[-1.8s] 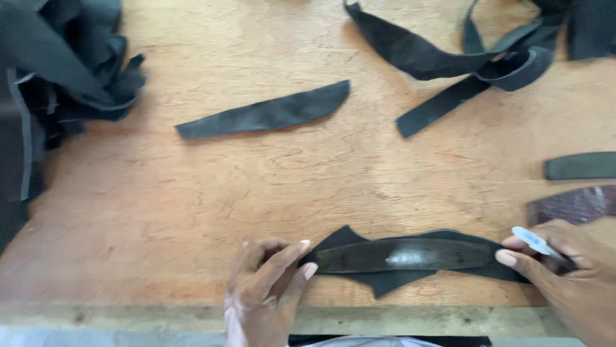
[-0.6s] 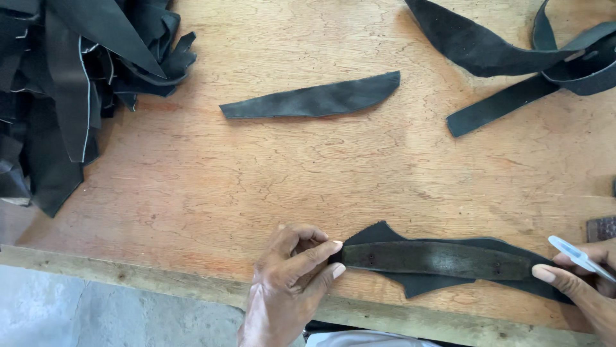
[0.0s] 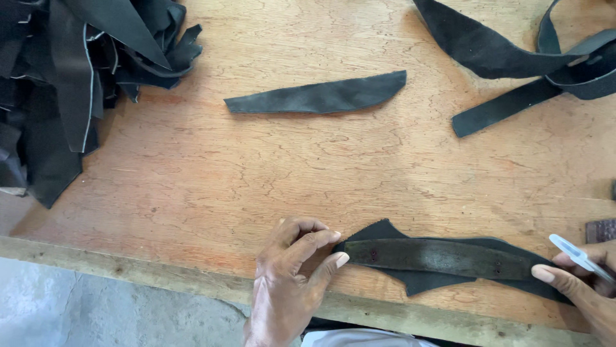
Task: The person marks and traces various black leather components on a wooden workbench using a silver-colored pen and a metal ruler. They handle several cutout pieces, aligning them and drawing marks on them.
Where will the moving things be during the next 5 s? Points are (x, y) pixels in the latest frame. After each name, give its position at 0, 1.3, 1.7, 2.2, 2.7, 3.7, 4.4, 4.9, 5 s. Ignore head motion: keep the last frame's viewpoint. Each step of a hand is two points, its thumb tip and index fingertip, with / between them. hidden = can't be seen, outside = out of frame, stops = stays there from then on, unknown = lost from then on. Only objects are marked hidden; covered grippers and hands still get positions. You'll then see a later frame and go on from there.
silver pen with translucent cap: (581, 257) outside outside (420, 226) (374, 223) (401, 217) (569, 231) outside outside
long glossy dark template: (440, 257) (432, 253) (412, 239) (417, 232) stops
left hand: (346, 258)/(338, 233) (360, 262)/(353, 240) outside/(462, 268) (484, 343)/(472, 273) (479, 329)/(469, 269) (480, 336)/(476, 266) (474, 334)/(483, 256) (474, 343)/(494, 257) (474, 340)/(495, 257)
right hand: (538, 269)/(564, 268) (574, 274)/(594, 274) outside (373, 267)/(375, 251) (345, 260)/(345, 239) (355, 244)/(358, 230) (495, 246)/(497, 232) (575, 258)/(585, 249) (573, 258)/(581, 246)

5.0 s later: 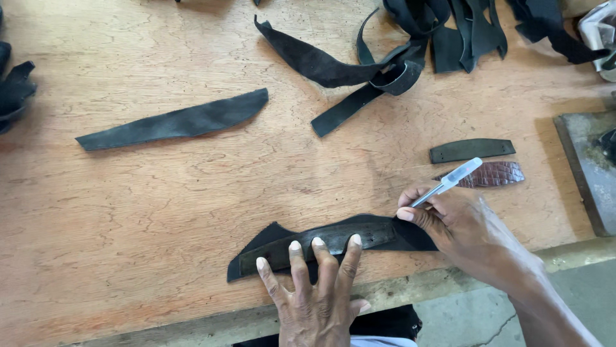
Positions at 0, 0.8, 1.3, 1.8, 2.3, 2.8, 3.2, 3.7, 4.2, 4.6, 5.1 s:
silver pen with translucent cap: (443, 187) (316, 189) (271, 203) (467, 205) (456, 209) (366, 290) (312, 281) (314, 296) (342, 273) (359, 277) (394, 267)
left hand: (366, 310)/(358, 233) (365, 294)/(352, 233) (354, 289)/(346, 247) (369, 300)/(369, 230) (326, 265)/(365, 234) (307, 243)/(358, 230) (313, 223)/(369, 229) (362, 238)/(347, 230) (321, 229)/(369, 229) (320, 234)/(374, 235) (311, 240)/(373, 232)
right hand: (395, 214)/(401, 205) (310, 222)/(310, 210) (251, 246)/(241, 239) (417, 217)/(417, 211) (411, 229)/(409, 222) (316, 298)/(312, 283) (257, 286)/(260, 276) (268, 291)/(261, 282) (311, 273)/(293, 262) (324, 272)/(306, 261) (353, 266)/(339, 253)

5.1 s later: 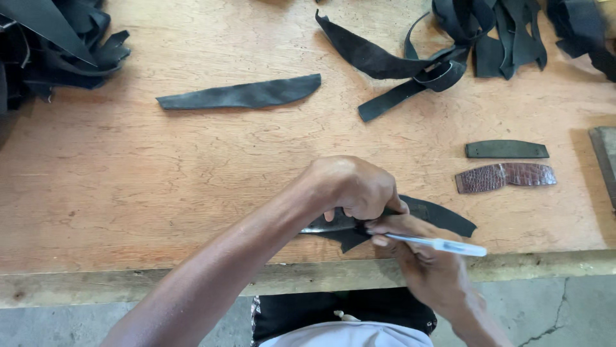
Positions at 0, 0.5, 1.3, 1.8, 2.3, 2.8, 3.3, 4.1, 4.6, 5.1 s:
silver pen with translucent cap: (428, 242) (478, 230) (498, 232) (459, 236) (400, 255) (370, 239) (444, 167) (488, 195) (458, 195) (464, 201)
long glossy dark template: (342, 222) (342, 222) (342, 222) (342, 222) (342, 222) (341, 222) (401, 171) (439, 173) (419, 176) (424, 181)
jagged black leather scrap: (361, 228) (361, 228) (361, 228) (361, 228) (361, 228) (361, 228) (361, 228) (376, 211) (304, 27) outside
left hand: (353, 209)/(408, 213) (347, 204)/(407, 210) (346, 206)/(406, 209) (350, 208)/(406, 207) (356, 206)/(411, 214) (303, 178)/(332, 168) (236, 196)/(239, 178) (348, 233)/(345, 193) (218, 93)/(240, 61) (250, 95)/(235, 56)
right hand: (387, 239)/(376, 225) (435, 232)/(428, 218) (450, 236)/(444, 222) (419, 238)/(411, 225) (378, 247)/(354, 231) (377, 244)/(371, 223) (438, 191)/(441, 191) (480, 194)/(486, 188) (439, 188)/(445, 187) (446, 187)/(451, 183)

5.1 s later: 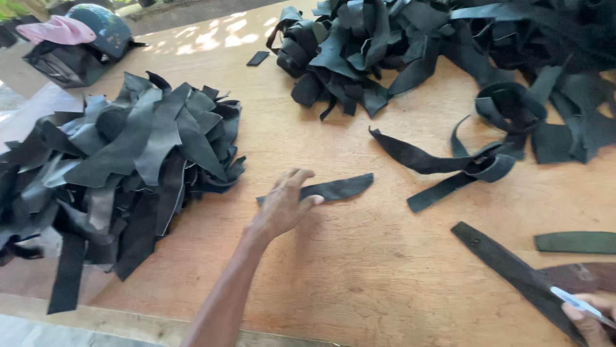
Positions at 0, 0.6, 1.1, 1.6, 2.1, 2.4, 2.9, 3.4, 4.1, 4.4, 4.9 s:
silver pen with translucent cap: (583, 307) (561, 317) (576, 312) (579, 294) outside outside outside (577, 326) outside (560, 306) (532, 289)
long glossy dark template: (520, 275) (503, 288) (505, 284) (473, 290) (473, 290) (473, 290) (473, 290) (472, 287) (486, 260) (448, 318) (425, 316)
tapered black leather strip: (322, 191) (399, 290) (421, 299) (421, 304) (426, 315) (425, 316) (426, 313) (431, 314) (425, 312) (423, 319) (424, 310)
short dark green template: (582, 242) (582, 242) (582, 242) (582, 242) (582, 242) (582, 242) (595, 246) (587, 239) stops
brown crocodile-pattern template: (583, 277) (583, 277) (583, 277) (567, 292) (592, 279) (584, 295) (568, 284) stops
left hand: (320, 201)/(310, 175) (382, 291)/(370, 272) (351, 310)/(346, 275) (355, 320)/(352, 272) (357, 333)/(357, 280) (356, 333)/(358, 281) (359, 329)/(361, 278) (363, 331)/(363, 277) (358, 334)/(354, 275) (361, 338)/(350, 275) (354, 332)/(353, 283)
right hand: (551, 285)/(559, 280) (559, 318)/(562, 301) (568, 313)/(563, 293) (586, 302)/(576, 283) outside outside outside outside/(591, 328) (576, 312)/(576, 298) (548, 341)/(549, 332) (525, 310)/(517, 300)

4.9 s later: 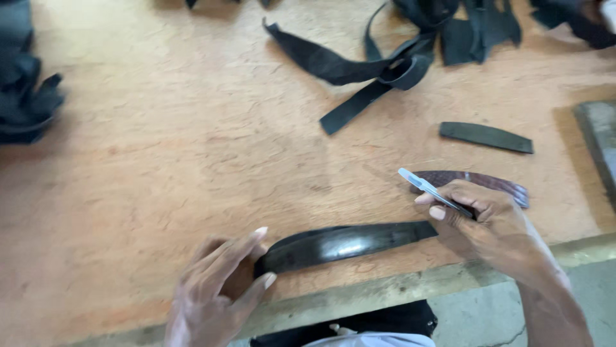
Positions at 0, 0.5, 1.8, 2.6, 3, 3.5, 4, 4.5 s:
silver pen with translucent cap: (435, 193) (413, 220) (443, 217) (397, 217) (513, 123) (523, 148) (407, 205) (409, 214)
long glossy dark template: (345, 244) (351, 241) (340, 243) (340, 219) (351, 176) stops
tapered black leather strip: (342, 237) (341, 232) (336, 235) (329, 248) (349, 231) (354, 236) (348, 238) (344, 242)
short dark green template: (486, 136) (486, 136) (486, 136) (486, 136) (490, 135) (463, 177) (351, 245) (332, 248)
left hand: (270, 280)/(261, 228) (281, 280)/(265, 220) (264, 265)/(247, 216) (266, 278)/(240, 226) (307, 268)/(307, 234) (320, 273)/(318, 219) (301, 284)/(296, 241) (286, 279)/(279, 251)
right hand: (429, 214)/(421, 205) (412, 262)/(406, 219) (421, 240)/(419, 216) (401, 228)/(407, 206) (509, 155)/(530, 129) (492, 176)/(492, 173) (416, 215)/(408, 198) (407, 237)/(410, 212)

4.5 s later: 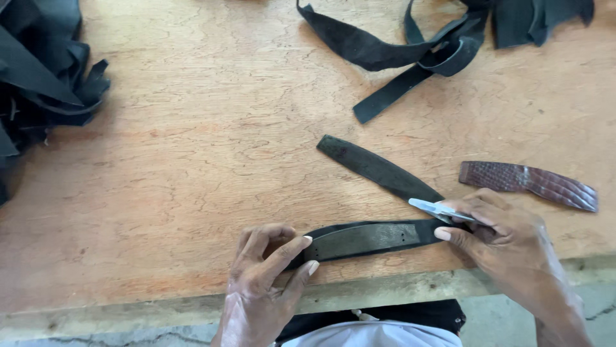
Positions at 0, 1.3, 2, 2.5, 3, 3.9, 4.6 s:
silver pen with translucent cap: (446, 212) (425, 206) (429, 207) (560, 175) (424, 197) (308, 226) (332, 212)
short dark green template: (362, 240) (357, 244) (360, 242) (349, 234) stops
left hand: (313, 265)/(309, 238) (350, 293)/(346, 271) (388, 312)/(366, 260) (383, 307)/(368, 253) (401, 307)/(377, 248) (398, 298)/(387, 250) (403, 305)/(384, 244)
right hand: (441, 235)/(447, 210) (418, 238)/(430, 199) (421, 242)/(435, 204) (502, 200)/(483, 197) (360, 238)/(352, 226) (288, 254)/(288, 244) (306, 240)/(304, 228)

